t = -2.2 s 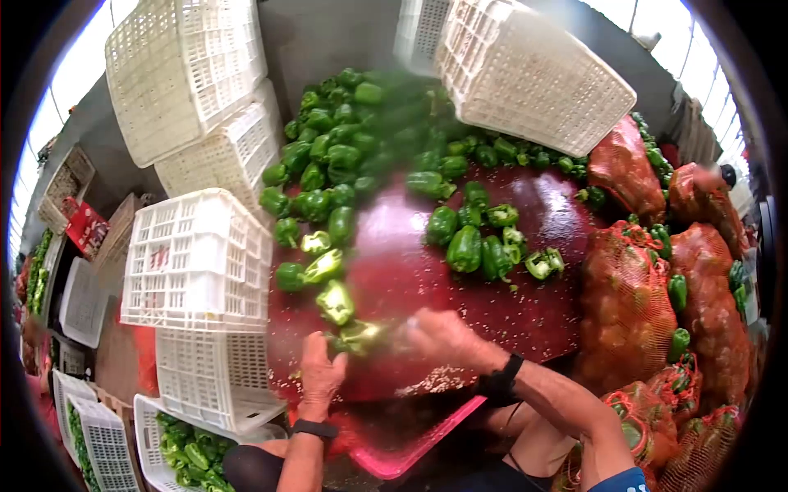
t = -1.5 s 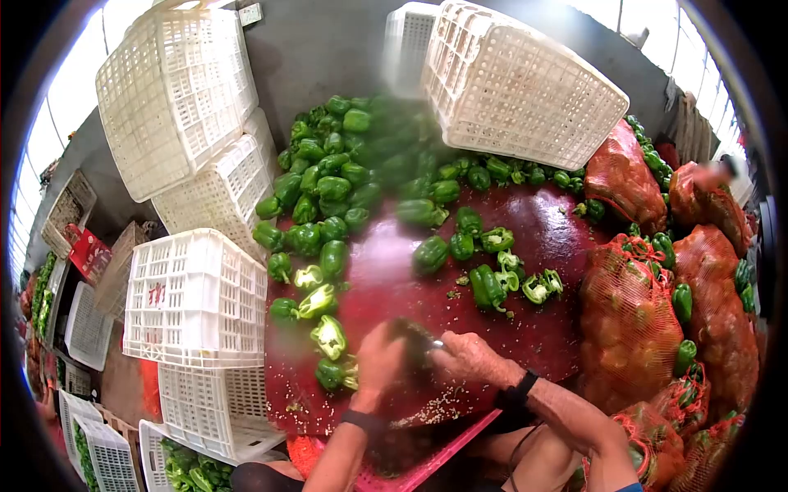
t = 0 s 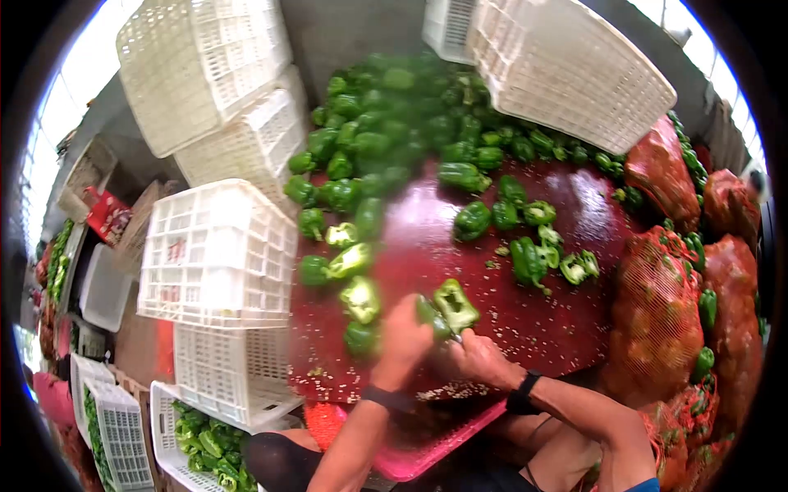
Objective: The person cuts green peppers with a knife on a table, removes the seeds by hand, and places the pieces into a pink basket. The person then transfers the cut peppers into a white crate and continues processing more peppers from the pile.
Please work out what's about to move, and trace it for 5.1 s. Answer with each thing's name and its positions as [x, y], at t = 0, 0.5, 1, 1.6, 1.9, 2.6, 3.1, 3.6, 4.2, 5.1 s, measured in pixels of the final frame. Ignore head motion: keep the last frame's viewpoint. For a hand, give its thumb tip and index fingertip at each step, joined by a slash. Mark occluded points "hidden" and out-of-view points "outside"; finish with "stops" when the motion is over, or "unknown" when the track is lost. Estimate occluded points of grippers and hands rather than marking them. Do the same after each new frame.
knife with wooden handle: [446, 326] [431, 320] [441, 323] [510, 165] [490, 141] [492, 184] [510, 128] [494, 124] [490, 118] [499, 168]
large green bell pepper: [369, 218] [369, 218] [369, 218] [369, 218] [369, 218] [434, 198] [429, 209] stops
green pepper half: [350, 260] [350, 260] [386, 253] [433, 235] stops
small green pepper piece: [341, 235] [341, 235] [341, 235] [341, 235] [341, 235] [432, 278] [431, 295] stops
green pepper piece with stem: [315, 269] [335, 256] [354, 243] [401, 266] stops
green bell pepper: [311, 223] [311, 223] [311, 223] [313, 217] [326, 213] [435, 239] [435, 264] stops
long green bell pepper: [462, 177] [462, 177] [462, 177] [462, 177] [462, 177] [441, 160] [439, 169] stops
left hand: [428, 315]/[418, 299] [328, 264]/[315, 250] [362, 250]/[346, 231] [316, 227]/[302, 212] [333, 216]/[319, 201] [422, 240]/[430, 217] [357, 217]/[354, 203] [359, 217]/[357, 203] [355, 215]/[355, 204] [357, 211]/[356, 202]
right hand: [453, 343]/[464, 346] [452, 347]/[465, 345] [457, 342]/[465, 338] [511, 176]/[518, 180] [493, 155]/[506, 160] [514, 195]/[518, 190] [511, 146]/[520, 160] [503, 143]/[515, 145] [490, 137]/[500, 141] [526, 181]/[527, 176]

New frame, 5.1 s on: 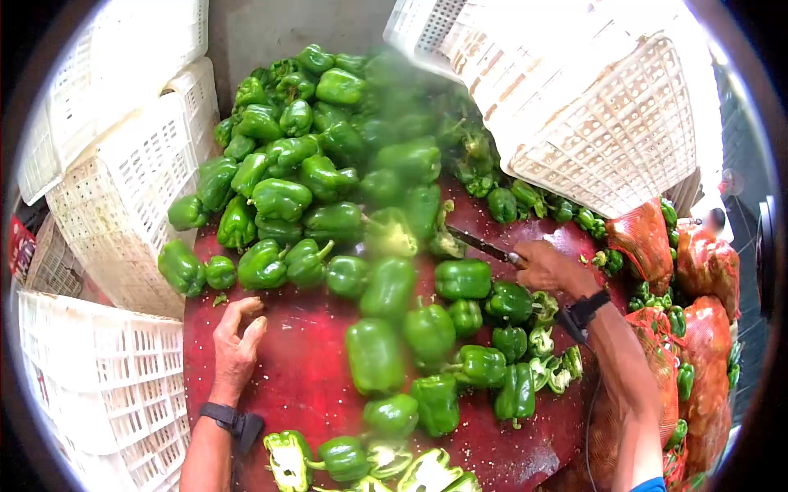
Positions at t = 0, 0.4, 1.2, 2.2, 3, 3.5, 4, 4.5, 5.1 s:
knife with wooden handle: [480, 245] [460, 175] [447, 236] [399, 211] [442, 333] [484, 392] outside hidden outside
large green bell pepper: [374, 357] [374, 357] [374, 357] [374, 357] [374, 357] [323, 454] hidden hidden hidden
green bell pepper: [409, 161] [409, 161] [401, 196] hidden [385, 251] stops
left hand: [261, 323]/[258, 305] [259, 322]/[257, 305] [257, 318]/[255, 305] [255, 315]/[255, 306] [260, 316]/[259, 305] [336, 404]/[316, 363] outside outside outside
right hand: [519, 270]/[521, 262] [479, 210]/[488, 202] [490, 259]/[493, 249] [454, 227]/[450, 221] [504, 348]/[510, 339] [505, 443]/[517, 430] outside unknown

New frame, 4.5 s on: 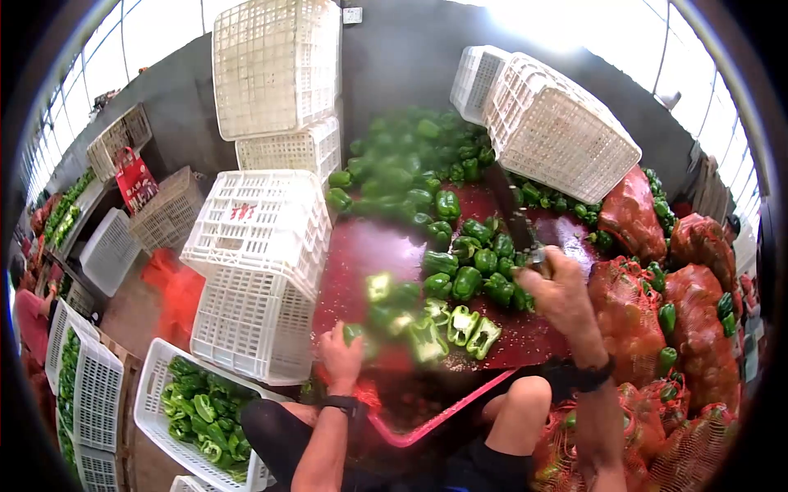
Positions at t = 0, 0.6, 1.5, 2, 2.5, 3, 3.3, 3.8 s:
knife with wooden handle: [520, 228] [403, 354] [373, 362] [385, 370] [417, 333] [451, 271] [454, 286] [442, 276]
left hand: [359, 338]/[339, 322] [362, 343]/[345, 328] [357, 343]/[344, 336] [347, 349]/[334, 338] [362, 306]/[342, 290] [384, 301]/[381, 285] [385, 295]/[393, 285] [379, 276]/[380, 270]
right hand: [526, 268]/[535, 273] [397, 382]/[407, 379] [378, 371]/[386, 369] [399, 386]/[410, 380] [417, 347]/[429, 344] [460, 307]/[468, 308] [459, 299]/[472, 302] [459, 304]/[471, 299]

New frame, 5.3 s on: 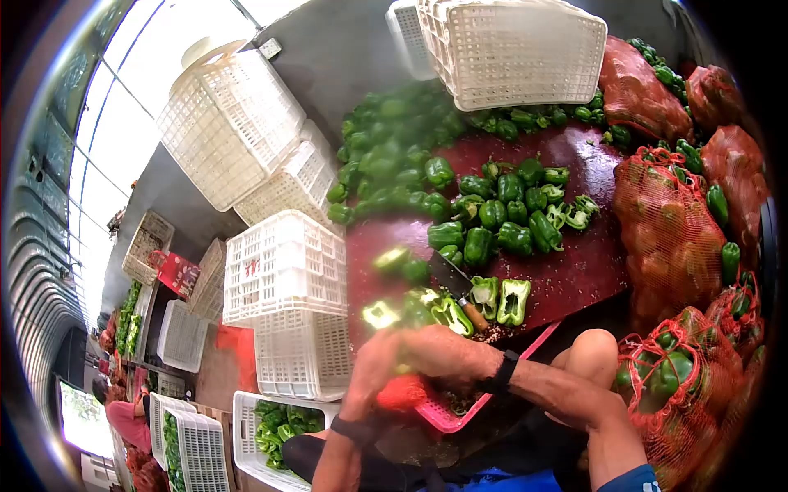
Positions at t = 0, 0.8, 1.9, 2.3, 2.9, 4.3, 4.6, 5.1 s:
green pepper pieces: [400, 363] [387, 357] [395, 410] [396, 380] [390, 376] [363, 403] [372, 413] [401, 405]
left hand: [394, 341]/[401, 337] [379, 352]/[388, 342] [383, 393]/[391, 392] [375, 349]/[392, 348] [384, 360]/[389, 348] [349, 383]/[356, 371] [363, 391]/[374, 380] [385, 388]/[394, 378]
right hand: [400, 365]/[403, 349] [431, 298]/[419, 305] [421, 301]/[421, 291] [377, 350]/[368, 330] [388, 363]/[369, 352] [424, 339]/[423, 334] [413, 306]/[407, 303] [429, 301]/[434, 293]

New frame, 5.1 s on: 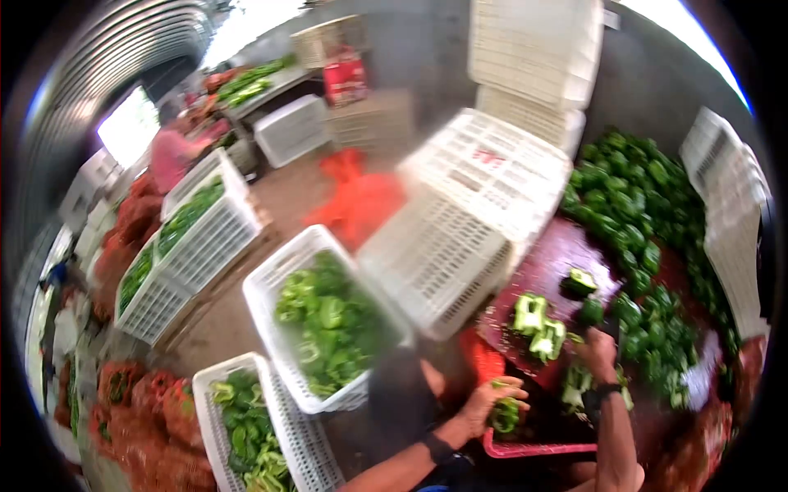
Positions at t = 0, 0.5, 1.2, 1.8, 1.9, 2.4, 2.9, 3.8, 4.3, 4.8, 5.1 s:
green pepper half: [586, 382] [586, 382] [586, 382] [586, 382] [586, 382] [586, 382] [569, 374] [529, 414] [520, 417] stops
green pepper pieces: [504, 411] [438, 404] [238, 393] hidden hidden hidden hidden hidden hidden hidden hidden
left hand: [511, 387]/[519, 382] [436, 368]/[445, 354] [228, 397]/[223, 383] [538, 429]/[544, 415] [538, 440]/[541, 427] [519, 430]/[519, 425] [510, 410]/[510, 403] [522, 420]/[526, 396] [507, 414]/[515, 393] [500, 401]/[515, 386] [498, 402]/[511, 391]
right hand: [581, 346]/[589, 344] [463, 386]/[455, 371] [553, 397]/[546, 396] [613, 392]/[612, 396] [593, 391]/[597, 393] [566, 378]/[564, 387] [564, 371]/[567, 374] [511, 406]/[525, 402] [516, 416]/[525, 406] [549, 408]/[554, 405] [514, 409]/[515, 403]

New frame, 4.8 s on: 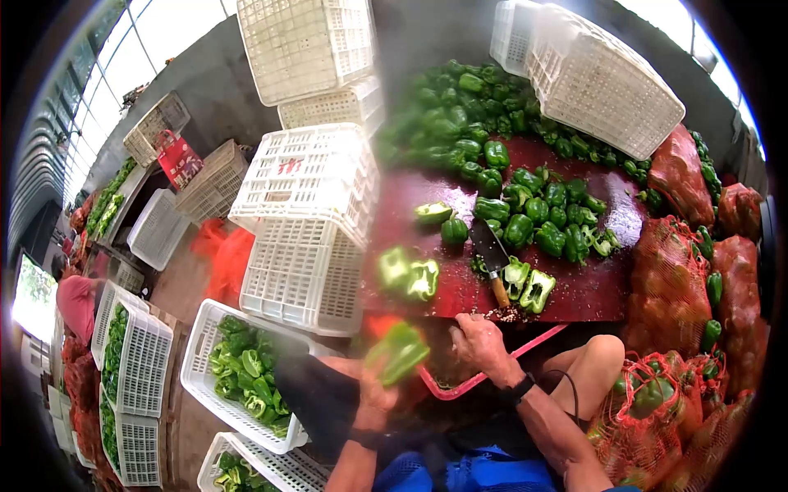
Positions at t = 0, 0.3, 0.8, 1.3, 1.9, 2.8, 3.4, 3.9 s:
green pepper half: [398, 353] [407, 358] [309, 368] [212, 355] hidden hidden hidden hidden
green pepper half: [421, 279] [421, 279] [421, 279] [421, 279] [421, 279] [404, 351] [401, 349] [407, 347]
left hand: [388, 350]/[398, 331] [396, 352]/[406, 337] [358, 342]/[366, 330] [200, 361]/[209, 352] [392, 342]/[390, 335] [400, 341]/[407, 326] [410, 351]/[409, 329] [410, 348]/[409, 327]
right hand: [456, 331]/[460, 326] [414, 350]/[412, 345] [415, 358]/[414, 359] [457, 333]/[454, 336] [428, 285]/[433, 292] [413, 350]/[423, 342] [410, 347]/[413, 330] [415, 345]/[417, 330]

